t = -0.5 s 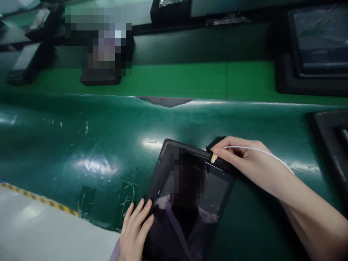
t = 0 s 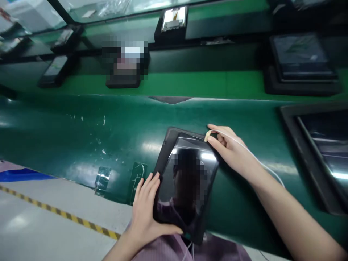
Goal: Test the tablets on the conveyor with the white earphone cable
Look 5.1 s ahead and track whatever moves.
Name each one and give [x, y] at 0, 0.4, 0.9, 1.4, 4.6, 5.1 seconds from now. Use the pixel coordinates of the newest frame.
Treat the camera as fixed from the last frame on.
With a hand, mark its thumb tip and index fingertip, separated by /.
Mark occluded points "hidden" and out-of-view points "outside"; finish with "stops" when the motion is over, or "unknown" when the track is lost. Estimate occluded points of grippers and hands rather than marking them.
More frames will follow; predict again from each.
white earphone cable: [264, 165] [273, 204] [273, 204] hidden [239, 214] [239, 214]
left hand: [182, 226]/[158, 178] [177, 198]/[165, 159] [171, 188]/[165, 153] [164, 191]/[162, 161] [166, 204]/[162, 162] [166, 199]/[162, 162]
right hand: [210, 137]/[207, 141] [223, 183]/[214, 170] [214, 179]/[209, 163] unknown

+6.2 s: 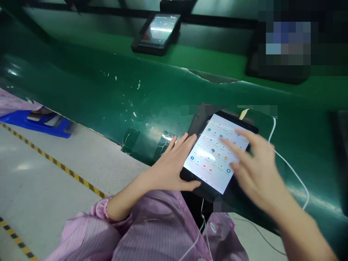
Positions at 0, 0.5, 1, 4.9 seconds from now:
white earphone cable: [300, 181] [295, 170] [313, 169] hidden
black tablet on foam pad: [219, 154] [218, 158] [225, 151] [172, 120]
black tablet on foam pad: hidden outside outside [306, 173]
left hand: [199, 185]/[200, 135] [207, 197]/[198, 138] [202, 195]/[198, 141] [261, 226]/[267, 171]
right hand: [226, 158]/[218, 137] [239, 105]/[241, 120] [252, 93]/[249, 111] unknown

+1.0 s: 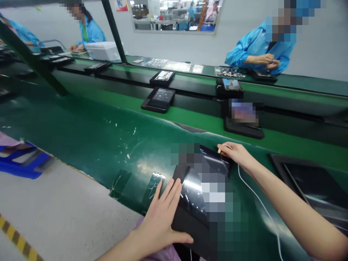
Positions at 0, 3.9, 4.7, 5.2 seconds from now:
white earphone cable: [264, 207] hidden [299, 226] [296, 224]
black tablet on foam pad: [206, 192] [161, 162] stops
black tablet on foam pad: [318, 192] [257, 211] [261, 200] [257, 200]
left hand: [191, 247]/[182, 183] outside/[236, 211] [218, 244]/[221, 197] [223, 249]/[220, 192]

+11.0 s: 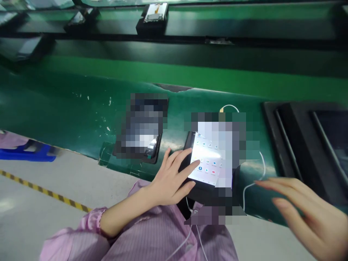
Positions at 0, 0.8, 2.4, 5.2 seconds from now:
white earphone cable: [263, 168] [261, 169] hidden [328, 192]
black tablet on foam pad: [212, 156] [212, 157] [221, 147] [224, 144]
black tablet on foam pad: [331, 149] [331, 149] hidden outside
left hand: [192, 182]/[201, 161] [212, 196]/[195, 145] [209, 192]/[205, 153] [219, 169]/[214, 143]
right hand: [263, 193]/[245, 183] [222, 106]/[223, 112] unknown

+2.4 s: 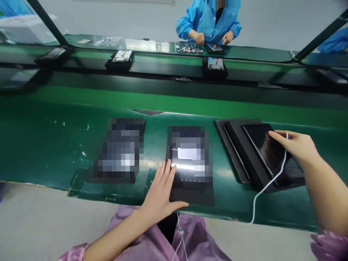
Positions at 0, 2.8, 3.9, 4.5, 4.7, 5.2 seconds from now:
white earphone cable: hidden [245, 182] [298, 206] [296, 219] [295, 208] [304, 218]
black tablet on foam pad: hidden [258, 149] [269, 157] [255, 152] stops
left hand: [185, 204]/[175, 166] [187, 179]/[182, 157] [181, 165]/[179, 146] stops

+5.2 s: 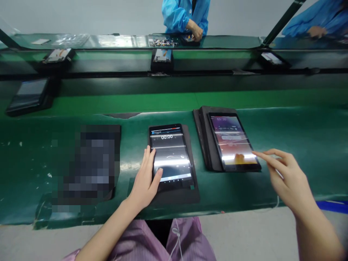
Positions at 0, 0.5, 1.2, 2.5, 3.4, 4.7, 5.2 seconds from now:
white earphone cable: [278, 201] [273, 194] [278, 201] [277, 203] [277, 192] [287, 187] hidden
black tablet on foam pad: [171, 157] [171, 157] hidden [170, 159] [185, 152] [217, 151] [217, 151]
right hand: [267, 162]/[251, 155] [258, 150]/[240, 145] [270, 163]/[245, 157] [262, 160]/[237, 156] [269, 154]/[261, 147] [280, 143]/[281, 141] unknown

